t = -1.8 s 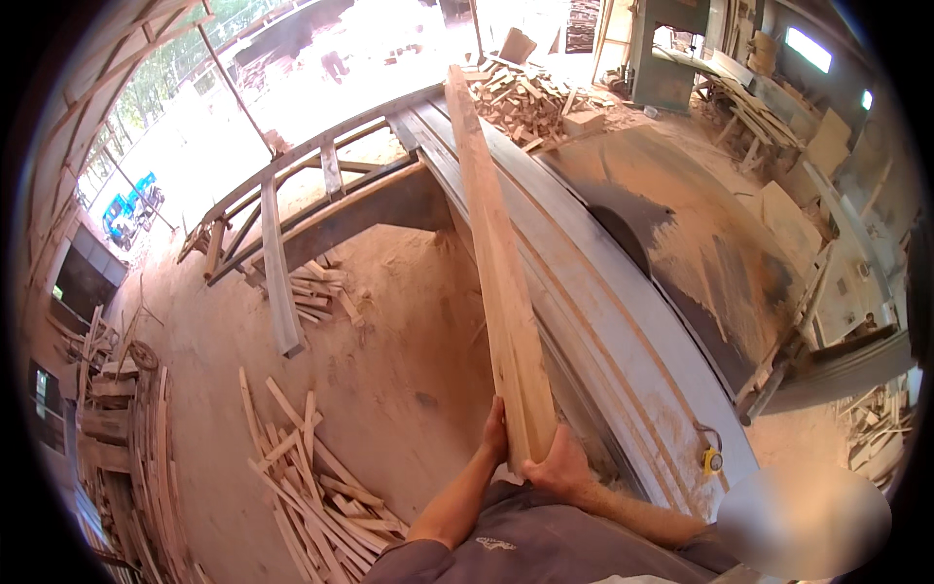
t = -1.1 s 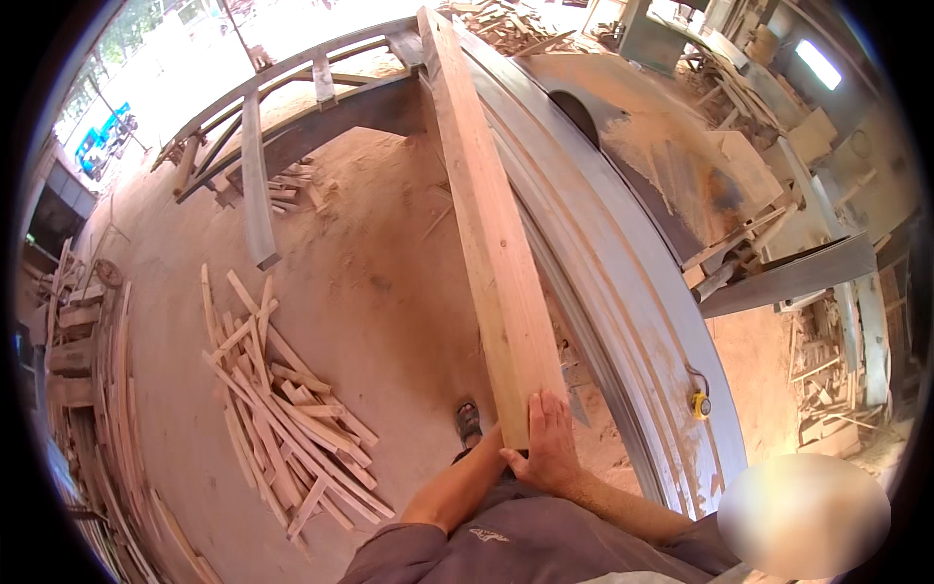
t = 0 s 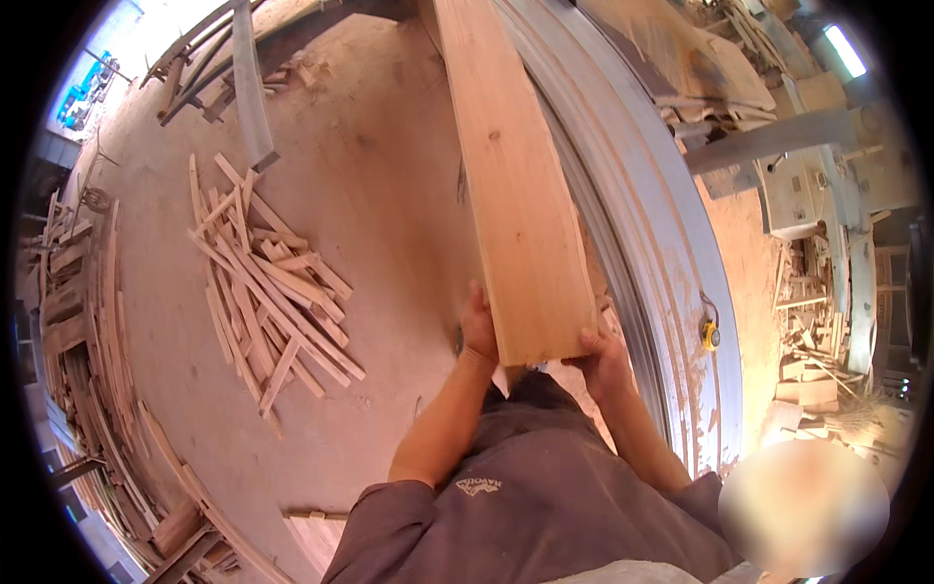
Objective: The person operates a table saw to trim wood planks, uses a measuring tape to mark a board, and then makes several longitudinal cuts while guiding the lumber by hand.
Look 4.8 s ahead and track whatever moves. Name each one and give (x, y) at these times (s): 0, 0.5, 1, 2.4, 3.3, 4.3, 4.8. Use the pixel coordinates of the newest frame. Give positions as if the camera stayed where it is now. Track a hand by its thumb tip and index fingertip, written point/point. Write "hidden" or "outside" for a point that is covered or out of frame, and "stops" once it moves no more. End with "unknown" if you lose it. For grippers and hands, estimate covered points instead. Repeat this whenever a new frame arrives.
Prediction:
wide wooden plank: (508, 153) (612, 205) (817, 213) (584, 194) (564, 140) (616, 252) (600, 269)
metal sliding saw carriage: (630, 190) (630, 190) (630, 190) (630, 190) (608, 171) (643, 254) (660, 274)
left hand: (477, 279)/(520, 270) (564, 308)/(590, 292) (736, 248)/(775, 217) (596, 317)/(599, 312) (624, 342)/(618, 344) (653, 450)/(630, 454) (628, 348)/(621, 352)
right hand: (585, 331)/(572, 320) (693, 355)/(665, 329) (831, 382)/(829, 301) (694, 417)/(710, 405) (699, 432)/(706, 431) (692, 498)/(702, 497) (671, 517)/(676, 513)

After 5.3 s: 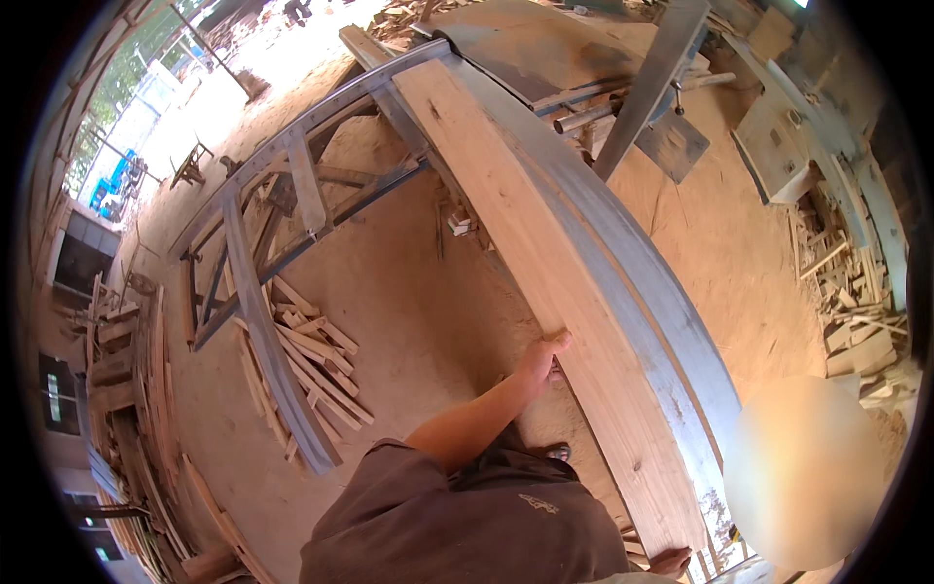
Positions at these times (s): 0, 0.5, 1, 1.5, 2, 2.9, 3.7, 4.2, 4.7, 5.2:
wide wooden plank: (562, 285) (596, 386) (655, 453) (624, 390) (601, 282) (621, 274) (659, 306) (650, 299) (655, 310) (647, 297)
metal sliding saw carriage: (635, 285) (673, 356) stops
left hand: (568, 334)/(573, 335) (577, 369)/(584, 370) (597, 371)/(599, 367) (592, 354)/(550, 334) (623, 331)/(583, 318) (631, 311)/(597, 292) (624, 290)/(594, 275) (603, 270)/(573, 257) (636, 327)/(607, 312) (629, 326)/(599, 314)
right hand: (694, 547)/(689, 545) (691, 565)/(687, 562) (701, 568)/(700, 567) (712, 551)/(718, 547) (736, 502)/(751, 496) (750, 477)/(749, 481) (763, 462)/(755, 480) (753, 452)/(746, 452) stops

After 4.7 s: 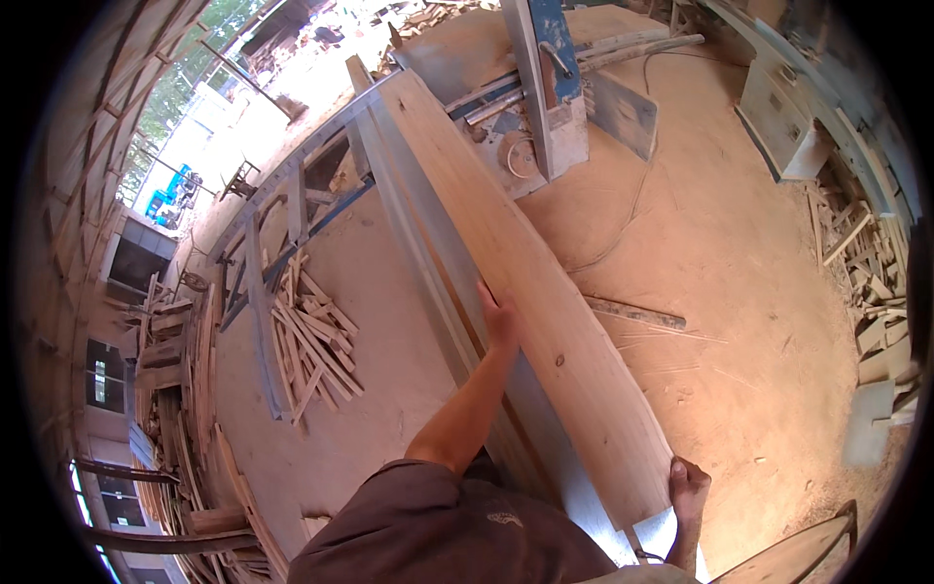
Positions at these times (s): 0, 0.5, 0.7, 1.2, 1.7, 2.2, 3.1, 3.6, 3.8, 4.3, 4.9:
wide wooden plank: (518, 270) (519, 260) (524, 265) (525, 327) (527, 287) (500, 230) (478, 190) (469, 181) (467, 177) (463, 168) (460, 157)
metal sliding saw carriage: (464, 299) (464, 299) (464, 299) (464, 299) (516, 391) (431, 246) (401, 216) (393, 204) (392, 200) (388, 188) (384, 180)
left hand: (505, 289)/(484, 277) (512, 292)/(490, 283) (513, 283)/(488, 273) (481, 270)/(477, 251) (473, 257)/(464, 241) (492, 243)/(486, 230) (489, 214)/(479, 198) (480, 201)/(468, 185) (477, 196)/(466, 181) (472, 186)/(463, 174) (476, 184)/(461, 169)
right hand: (676, 464)/(676, 460) (683, 461)/(676, 464) (675, 457)/(669, 462) (703, 496)/(709, 488) (586, 481)/(616, 441) (588, 460)/(610, 415) (576, 418)/(591, 365) (563, 395)/(578, 340) (559, 385)/(572, 330) (552, 370)/(564, 313) (554, 355)/(563, 303)

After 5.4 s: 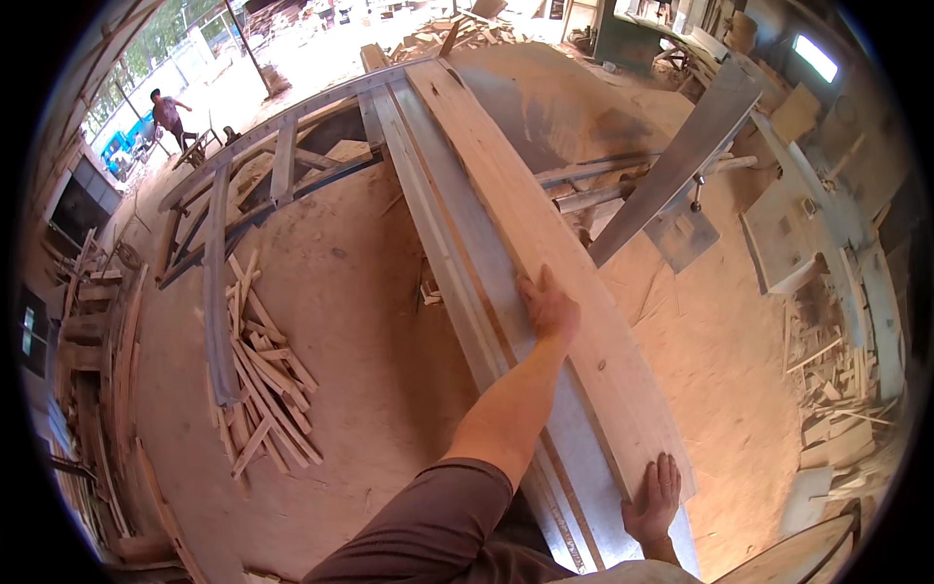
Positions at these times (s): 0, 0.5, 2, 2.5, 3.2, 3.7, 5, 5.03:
wide wooden plank: (555, 266) (552, 252) (523, 203) (513, 190) (496, 164) (473, 135) (443, 96) (443, 96)
metal sliding saw carriage: (493, 304) (486, 285) (457, 226) (454, 208) (439, 185) (422, 151) (412, 133) (411, 132)
left hand: (558, 296)/(542, 267) (545, 274)/(529, 249) (505, 209)/(495, 194) (497, 201)/(487, 185) (480, 170)/(473, 159) (463, 139)/(456, 132) (388, 126)/(372, 124) (388, 126)/(373, 125)
right hand: (629, 504)/(653, 464) (623, 488)/(645, 447) (593, 417)/(613, 371) (581, 397)/(600, 350) (560, 353)/(573, 312) (528, 281)/(537, 243) (465, 171)/(472, 146) (465, 171)/(472, 146)

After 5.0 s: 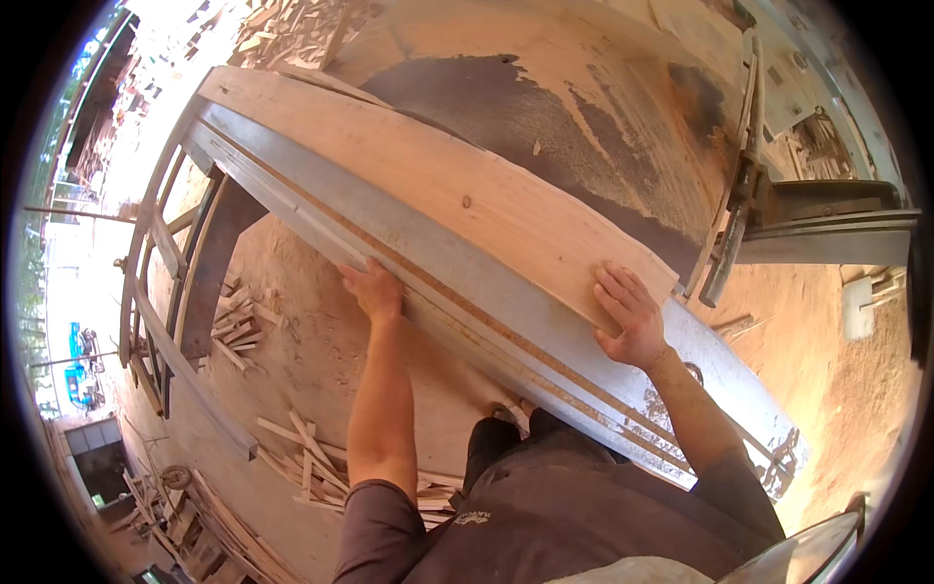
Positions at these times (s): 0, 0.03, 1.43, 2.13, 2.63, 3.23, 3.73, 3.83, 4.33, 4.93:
wide wooden plank: (445, 178) (445, 179) (405, 161) (398, 154) (394, 151) (380, 145) (382, 145) (388, 153) (383, 164) (399, 161)
metal sliding saw carriage: (445, 277) (444, 277) (402, 253) (396, 244) (396, 243) (380, 231) (363, 219) (366, 220) (348, 223) (382, 238)
thin wooden offcut strip: (339, 85) (339, 85) (339, 85) (339, 85) (339, 85) (339, 85) (347, 86) (355, 93) (346, 76) (364, 31)
left hand: (369, 260)/(336, 265) (370, 261)/(338, 266) (331, 236)/(312, 239) (321, 229)/(305, 232) (324, 229)/(305, 231) (325, 228)/(306, 233) (311, 101)/(307, 73) (313, 91)/(322, 67) (284, 50)/(301, 35) outside
right hand: (606, 329)/(600, 290) (605, 330)/(600, 291) (550, 293)/(541, 259) (535, 282)/(526, 250) (536, 283)/(529, 250) (541, 283)/(531, 250) (547, 293)/(539, 260) (551, 296)/(543, 263) (553, 303)/(544, 267) (570, 307)/(560, 274)

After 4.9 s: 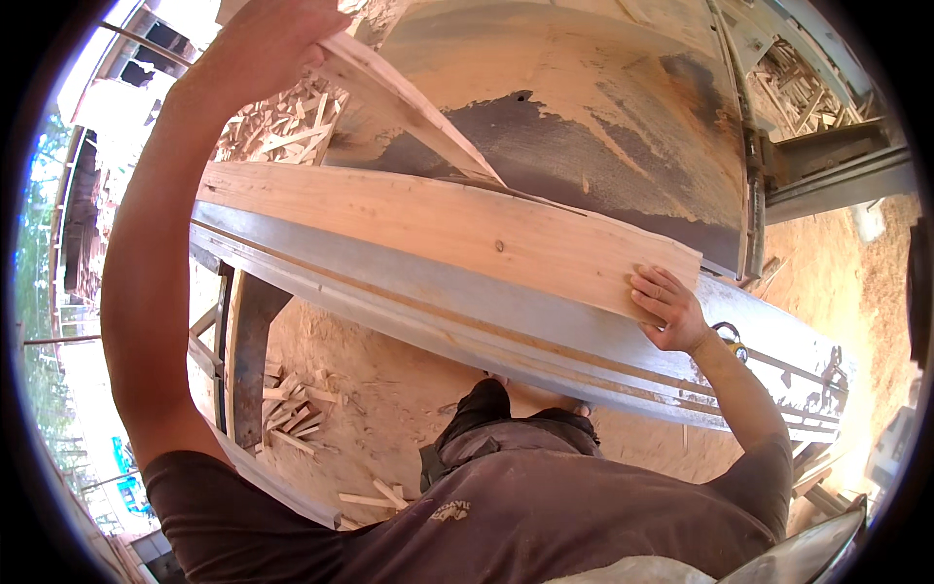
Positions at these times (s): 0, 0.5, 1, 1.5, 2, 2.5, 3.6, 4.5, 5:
wide wooden plank: (452, 226) (488, 242) (540, 255) (555, 260) (571, 263) (580, 261) (563, 257) (552, 245) (553, 259)
metal sliding saw carriage: (460, 307) (511, 334) (559, 345) (576, 355) (605, 361) (627, 359) (569, 348) (552, 331) (574, 343)
thin wooden offcut strip: (409, 105) (540, 111) (659, 191) (727, 206) (789, 231) (707, 176) (764, 255) (678, 133) (544, 75)
left hand: (312, 53)/(335, 24) outside (774, 154)/(767, 147) (825, 196)/(814, 186) (869, 242)/(883, 192) (837, 116)/(823, 32) (848, 276)/(866, 258) (767, 244)/(766, 241) (548, 357)/(510, 372)
right hand: (650, 321)/(637, 296) (665, 326)/(655, 302) (675, 330)/(668, 306) (676, 328)/(670, 304) (673, 325)/(665, 301) (677, 333)/(670, 311) (693, 330)/(689, 310) (693, 332)/(685, 310) (697, 334)/(691, 314)

